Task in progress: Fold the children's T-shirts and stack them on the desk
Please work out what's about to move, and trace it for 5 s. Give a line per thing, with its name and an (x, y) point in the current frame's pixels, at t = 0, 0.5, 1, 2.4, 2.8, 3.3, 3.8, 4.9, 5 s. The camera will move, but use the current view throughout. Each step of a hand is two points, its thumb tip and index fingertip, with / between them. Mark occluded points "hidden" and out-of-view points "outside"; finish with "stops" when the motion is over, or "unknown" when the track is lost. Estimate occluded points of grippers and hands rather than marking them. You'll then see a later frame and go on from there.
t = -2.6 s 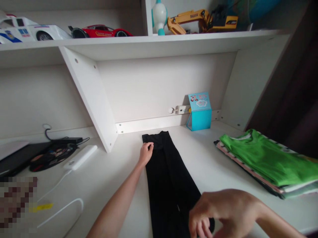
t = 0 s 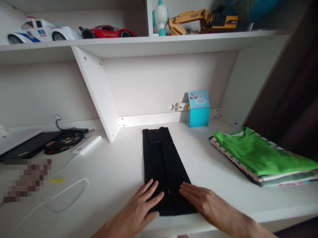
black T-shirt with white lettering: (164, 171) (164, 174) (168, 181) (167, 149) (169, 152) (169, 164) (172, 161) (263, 147) (263, 147)
left hand: (157, 214)/(166, 194) (157, 236)/(165, 202) (148, 206)/(154, 199) (144, 146)/(150, 140) (166, 172)/(170, 167) (161, 162)/(157, 150) (164, 161)/(162, 152) (218, 162)/(217, 153) (197, 161)/(197, 154)
right hand: (194, 202)/(177, 193) (197, 228)/(181, 199) (199, 191)/(192, 188) (183, 160)/(177, 155) (183, 158)/(180, 158) (179, 168)/(178, 154) (188, 160)/(186, 158) unknown

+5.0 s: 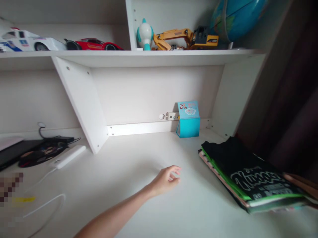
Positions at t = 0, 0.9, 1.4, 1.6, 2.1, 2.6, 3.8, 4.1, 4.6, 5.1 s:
stack of folded T-shirts: (244, 180) (176, 139) (91, 158) (92, 157) (73, 162) stops
black T-shirt with red characters and cartoon print: hidden (183, 152) (98, 160) (98, 159) (71, 166) (70, 168) (205, 180) (185, 153) (167, 82) (164, 189)
left hand: (179, 181)/(181, 171) (103, 173)/(105, 165) (45, 167)/(45, 165) (45, 168)/(44, 167) (58, 168)/(58, 162) (97, 150)/(101, 146) (104, 98)/(100, 96) (77, 88)/(94, 104) (104, 72)/(103, 71) (124, 234)/(133, 235)

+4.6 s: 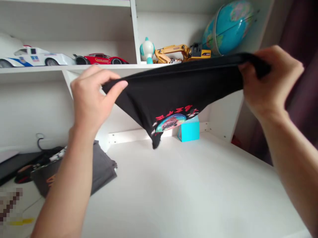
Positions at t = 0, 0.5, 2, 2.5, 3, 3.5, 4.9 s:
black T-shirt with red characters and cartoon print: (176, 93) (177, 195) (168, 183) stops
left hand: (128, 87)/(123, 86) outside (156, 170)/(152, 160) (156, 170)/(151, 160) unknown
right hand: (244, 68)/(237, 63) (236, 207)/(223, 199) unknown

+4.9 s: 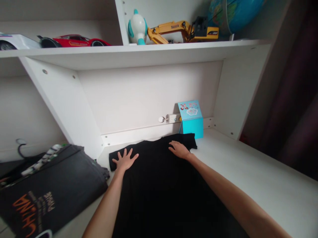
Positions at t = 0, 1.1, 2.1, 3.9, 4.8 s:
black T-shirt with red characters and cartoon print: (166, 188) (166, 188) (166, 188) (191, 203) (173, 218)
left hand: (137, 154)/(131, 149) (154, 156)/(150, 149) (158, 192)/(156, 174) unknown
right hand: (169, 149)/(169, 144) (168, 144)/(169, 138) (237, 222)/(227, 201) outside (179, 237)/(168, 210)

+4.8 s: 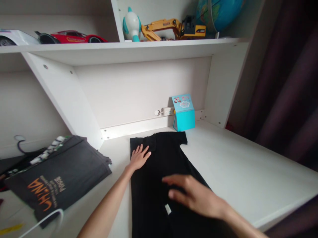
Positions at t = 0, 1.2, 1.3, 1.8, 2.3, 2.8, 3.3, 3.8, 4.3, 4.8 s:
black T-shirt with red characters and cartoon print: (166, 182) (169, 189) (165, 189) (165, 193) (158, 193) (158, 191) (158, 191) (161, 200) (159, 174) (159, 176)
left hand: (150, 152)/(148, 146) (140, 146)/(141, 142) (139, 146)/(139, 141) (140, 146)/(141, 143) (140, 147)/(140, 144) (142, 151)/(141, 146) outside/(159, 202) outside/(139, 218) (140, 155)/(140, 154) (136, 157)/(136, 154)
right hand: (171, 192)/(163, 178) (167, 129)/(170, 127) (154, 134)/(155, 132) (185, 177)/(184, 170) outside outside/(172, 206) outside/(185, 231) (214, 229)/(208, 233) (163, 146)/(164, 147) (163, 143)/(164, 143)

